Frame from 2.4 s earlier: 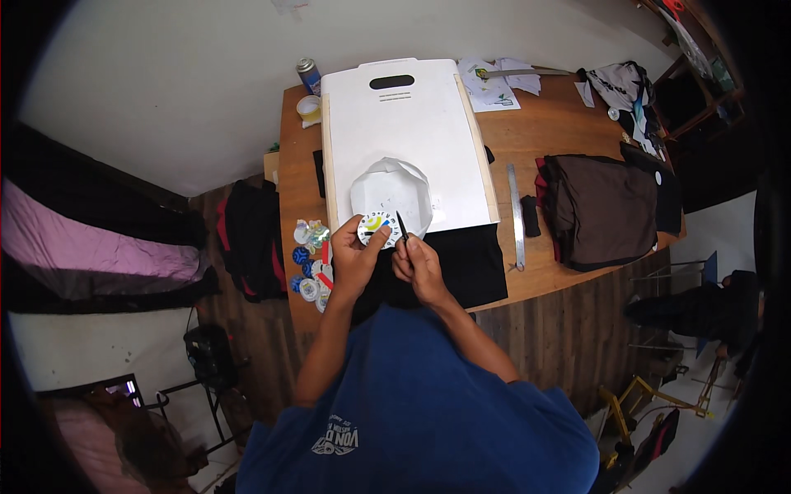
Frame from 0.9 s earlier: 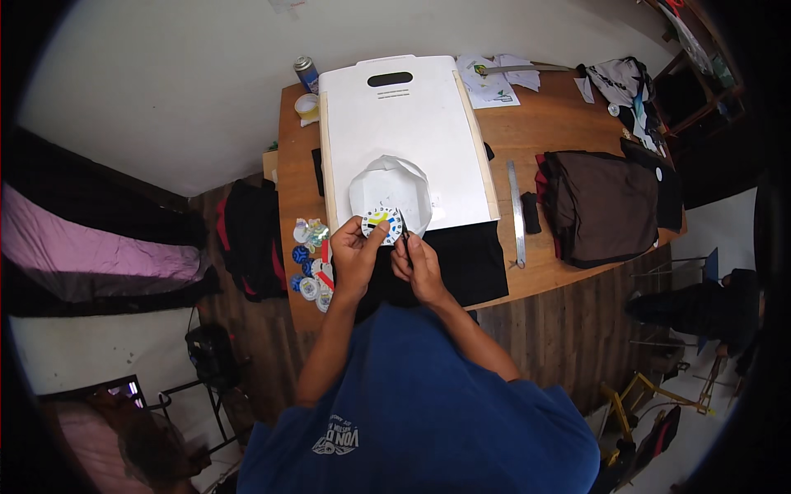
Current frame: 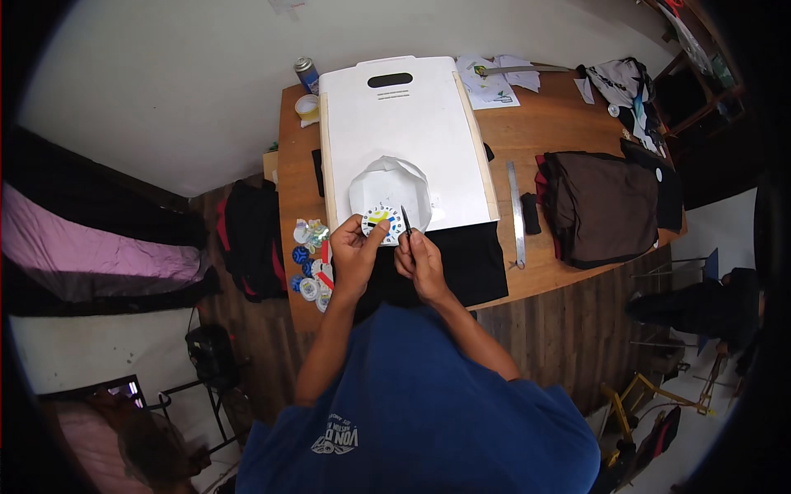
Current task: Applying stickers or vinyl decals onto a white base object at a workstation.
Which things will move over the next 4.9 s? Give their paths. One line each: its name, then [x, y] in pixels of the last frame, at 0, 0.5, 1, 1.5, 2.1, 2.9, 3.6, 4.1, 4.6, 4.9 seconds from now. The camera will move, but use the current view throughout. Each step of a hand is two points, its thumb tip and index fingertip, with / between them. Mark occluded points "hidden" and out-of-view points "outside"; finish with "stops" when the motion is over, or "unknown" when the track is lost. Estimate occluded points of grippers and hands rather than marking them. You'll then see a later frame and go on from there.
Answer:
right hand: [410, 230]/[399, 250] [411, 230]/[398, 250] [396, 238]/[400, 236] [390, 241]/[395, 243] [410, 234]/[393, 254] [406, 234]/[394, 253] unknown

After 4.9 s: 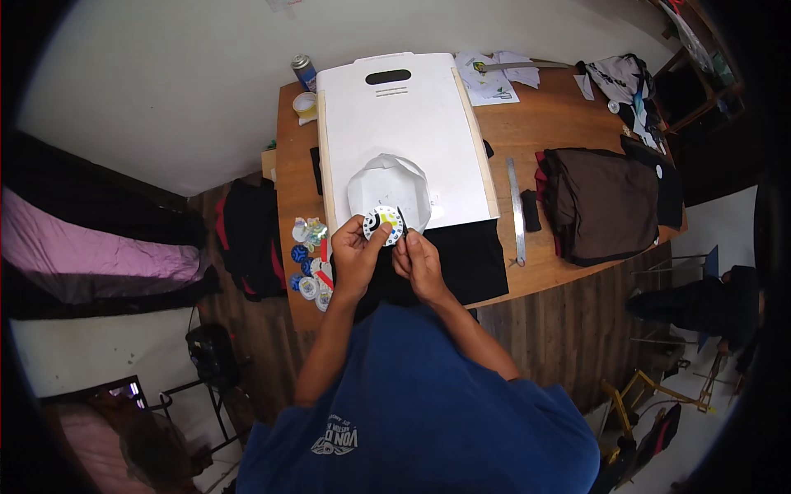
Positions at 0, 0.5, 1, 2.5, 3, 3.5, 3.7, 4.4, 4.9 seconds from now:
small black thread snips: [404, 226] [405, 224] [405, 225] [406, 226] [415, 212] [425, 197] [435, 212] [431, 209] [407, 223]

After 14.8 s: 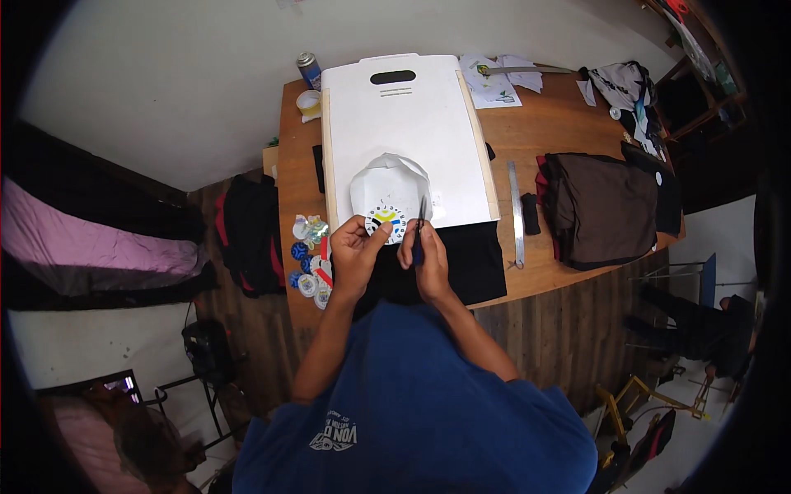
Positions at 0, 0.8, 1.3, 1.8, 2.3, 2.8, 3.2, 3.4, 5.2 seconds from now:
round white patch with blue and yellow logo: [386, 225] [382, 218] [381, 219] [378, 215] [351, 233] [388, 291] [381, 286] [381, 264] [376, 244]
small black thread snips: [420, 228] [431, 204] [438, 197] [434, 204] [470, 228] [456, 241] [445, 250] [440, 254] [399, 239]
left hand: [380, 221]/[379, 222] [378, 216]/[377, 217] [377, 216]/[376, 218] [375, 214]/[374, 214] [348, 228]/[347, 224] [383, 290]/[380, 288] [377, 285]/[375, 285] [377, 264]/[376, 266] [370, 235]/[368, 239]
right hand: [417, 224]/[400, 231] [407, 199]/[397, 205] [412, 190]/[406, 197] [412, 202]/[401, 204] [447, 223]/[453, 233] [455, 307]/[447, 298] [436, 305]/[431, 301] [422, 257]/[421, 254] [404, 244]/[389, 259]

